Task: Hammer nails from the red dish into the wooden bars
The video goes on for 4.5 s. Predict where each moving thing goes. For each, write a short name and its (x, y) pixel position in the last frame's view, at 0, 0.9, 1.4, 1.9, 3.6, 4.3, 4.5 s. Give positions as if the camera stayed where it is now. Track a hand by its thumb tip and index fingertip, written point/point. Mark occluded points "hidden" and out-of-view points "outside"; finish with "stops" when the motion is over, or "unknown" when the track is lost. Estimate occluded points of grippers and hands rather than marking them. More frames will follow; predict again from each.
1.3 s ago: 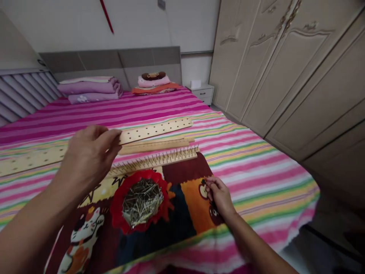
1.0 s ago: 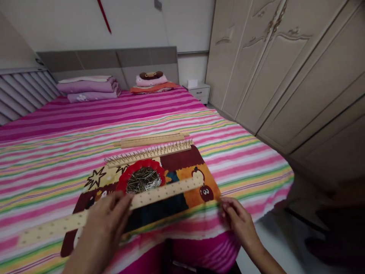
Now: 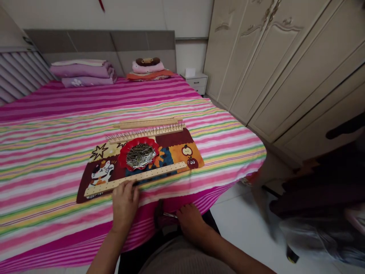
wooden bar with holes: (137, 179) (145, 172) stops
claw hammer: (173, 216) (202, 191) (203, 191) hidden (204, 189) stops
left hand: (136, 187)/(135, 181) (132, 222)/(138, 217) (168, 203)/(175, 192) (135, 170)/(137, 170) (141, 155)/(141, 158) (160, 167)/(160, 168) (169, 164)/(169, 166)
right hand: (177, 222)/(176, 216) (196, 200)/(199, 205) (199, 201)/(201, 205) unknown

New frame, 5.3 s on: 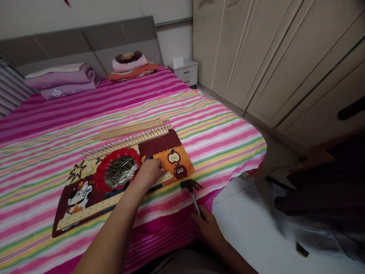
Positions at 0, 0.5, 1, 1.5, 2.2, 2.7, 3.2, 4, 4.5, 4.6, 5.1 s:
claw hammer: (194, 202) (195, 202) (185, 181) (181, 181) (202, 183) (200, 185) (203, 187) (203, 187) (194, 188) (188, 188) (169, 184)
metal nail: (163, 169) (167, 173) (169, 173) (169, 172) hidden hidden hidden hidden hidden hidden hidden
metal nail: hidden hidden hidden hidden hidden (123, 173) (137, 177) (163, 174) (163, 174) (163, 175) hidden
left hand: (161, 171)/(160, 171) (166, 172)/(167, 173) (167, 173)/(169, 175) (168, 173)/(169, 175) (131, 172)/(133, 172) (125, 171)/(124, 174) (139, 179)/(139, 176) (164, 173)/(162, 175) (162, 175)/(163, 176) stops
right hand: (191, 212)/(196, 217) (193, 213)/(196, 219) (189, 193)/(183, 180) (186, 191)/(178, 175) (201, 194)/(201, 181) (202, 196)/(199, 183) (204, 197)/(201, 184) (205, 195)/(201, 184) (198, 199)/(190, 185) (194, 198)/(185, 183) (178, 196)/(168, 177)

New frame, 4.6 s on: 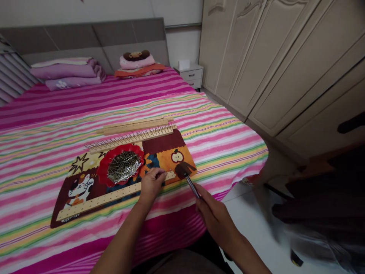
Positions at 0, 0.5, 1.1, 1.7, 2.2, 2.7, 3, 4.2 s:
claw hammer: (193, 187) (174, 182) (197, 186) (199, 186) (199, 187) stops
metal nail: hidden hidden hidden hidden hidden (121, 175) (123, 183) (161, 173)
left hand: (165, 173)/(166, 175) (165, 174)/(167, 175) (138, 171)/(141, 169) (123, 175)/(125, 175) (123, 175)/(124, 176) (120, 175)/(121, 174) (120, 188)/(120, 188) (160, 173)/(161, 174)
right hand: (198, 197)/(190, 182) (182, 195)/(174, 175) (201, 198)/(197, 183) stops

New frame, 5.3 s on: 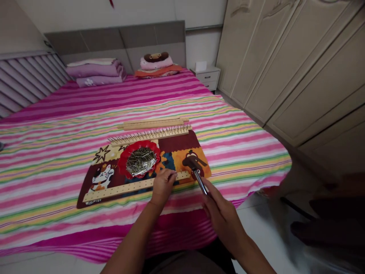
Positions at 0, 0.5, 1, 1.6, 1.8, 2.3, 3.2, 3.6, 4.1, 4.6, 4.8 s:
claw hammer: (201, 182) (214, 193) (213, 193) (212, 195) (212, 195) (213, 194) (211, 193) (191, 184) (184, 180) (210, 190) (209, 191)
metal nail: hidden hidden (143, 165) (147, 186) (150, 182) (154, 178) (170, 173) (171, 174) (171, 174) hidden hidden
left hand: (175, 174)/(177, 175) (146, 163)/(146, 164) (144, 163)/(143, 167) (146, 185)/(145, 190) (149, 182)/(147, 185) (155, 177)/(152, 180) (171, 172)/(170, 173) (171, 175)/(171, 175) (171, 175)/(171, 176) (148, 165)/(148, 165) (148, 165)/(147, 167)
right hand: (206, 196)/(200, 177) (218, 205)/(213, 190) (218, 205)/(213, 190) (216, 207)/(211, 192) (217, 209)/(211, 192) (218, 207)/(212, 191) (216, 207)/(211, 192) (198, 198)/(190, 179) (191, 193)/(183, 175) (214, 202)/(209, 187) (215, 202)/(209, 186)

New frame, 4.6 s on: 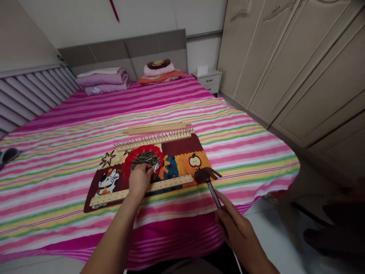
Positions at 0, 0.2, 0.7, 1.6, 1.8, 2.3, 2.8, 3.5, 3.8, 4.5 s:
claw hammer: (214, 195) (213, 195) (214, 197) (213, 199) (213, 199) (206, 197) (179, 187) (203, 198) stops
metal nail: hidden hidden (146, 169) (166, 177) (167, 177) (169, 179) (170, 179) hidden hidden hidden
left hand: (152, 169)/(152, 169) (152, 169)/(151, 172) (150, 167)/(145, 168) (170, 177)/(166, 176) (170, 177)/(167, 177) (169, 179)/(169, 180) (169, 180)/(169, 183) (144, 176)/(146, 175) (143, 174)/(145, 176) (159, 177)/(156, 178)
right hand: (218, 207)/(213, 191) (219, 207)/(213, 191) (218, 210)/(213, 193) (218, 212)/(211, 195) (218, 211)/(211, 196) (212, 210)/(204, 193) (187, 199)/(177, 180) (209, 211)/(202, 194) stops

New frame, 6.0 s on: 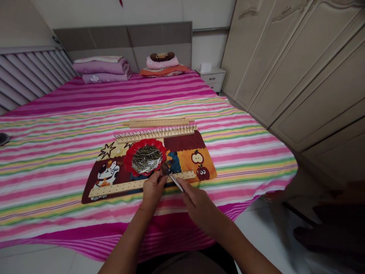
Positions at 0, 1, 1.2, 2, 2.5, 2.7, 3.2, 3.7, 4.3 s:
claw hammer: (176, 183) (198, 197) (200, 197) (199, 198) (195, 197) (182, 187) (170, 182) (190, 193) (195, 197)
metal nail: hidden hidden (147, 163) (159, 173) (161, 174) (161, 175) (162, 176) hidden hidden
left hand: (166, 176)/(166, 178) (149, 164)/(149, 166) (150, 163)/(148, 165) (162, 173)/(158, 172) (161, 175)/(161, 175) (161, 176)/(160, 176) (161, 176)/(162, 177) (146, 171)/(148, 169) (144, 169)/(145, 169)
right hand: (184, 193)/(173, 174) (206, 212)/(199, 194) (207, 211)/(199, 193) (205, 212)/(199, 194) (202, 210)/(193, 192) (190, 200)/(181, 182) (178, 193)/(167, 176) (198, 207)/(190, 189) (202, 209)/(195, 194)

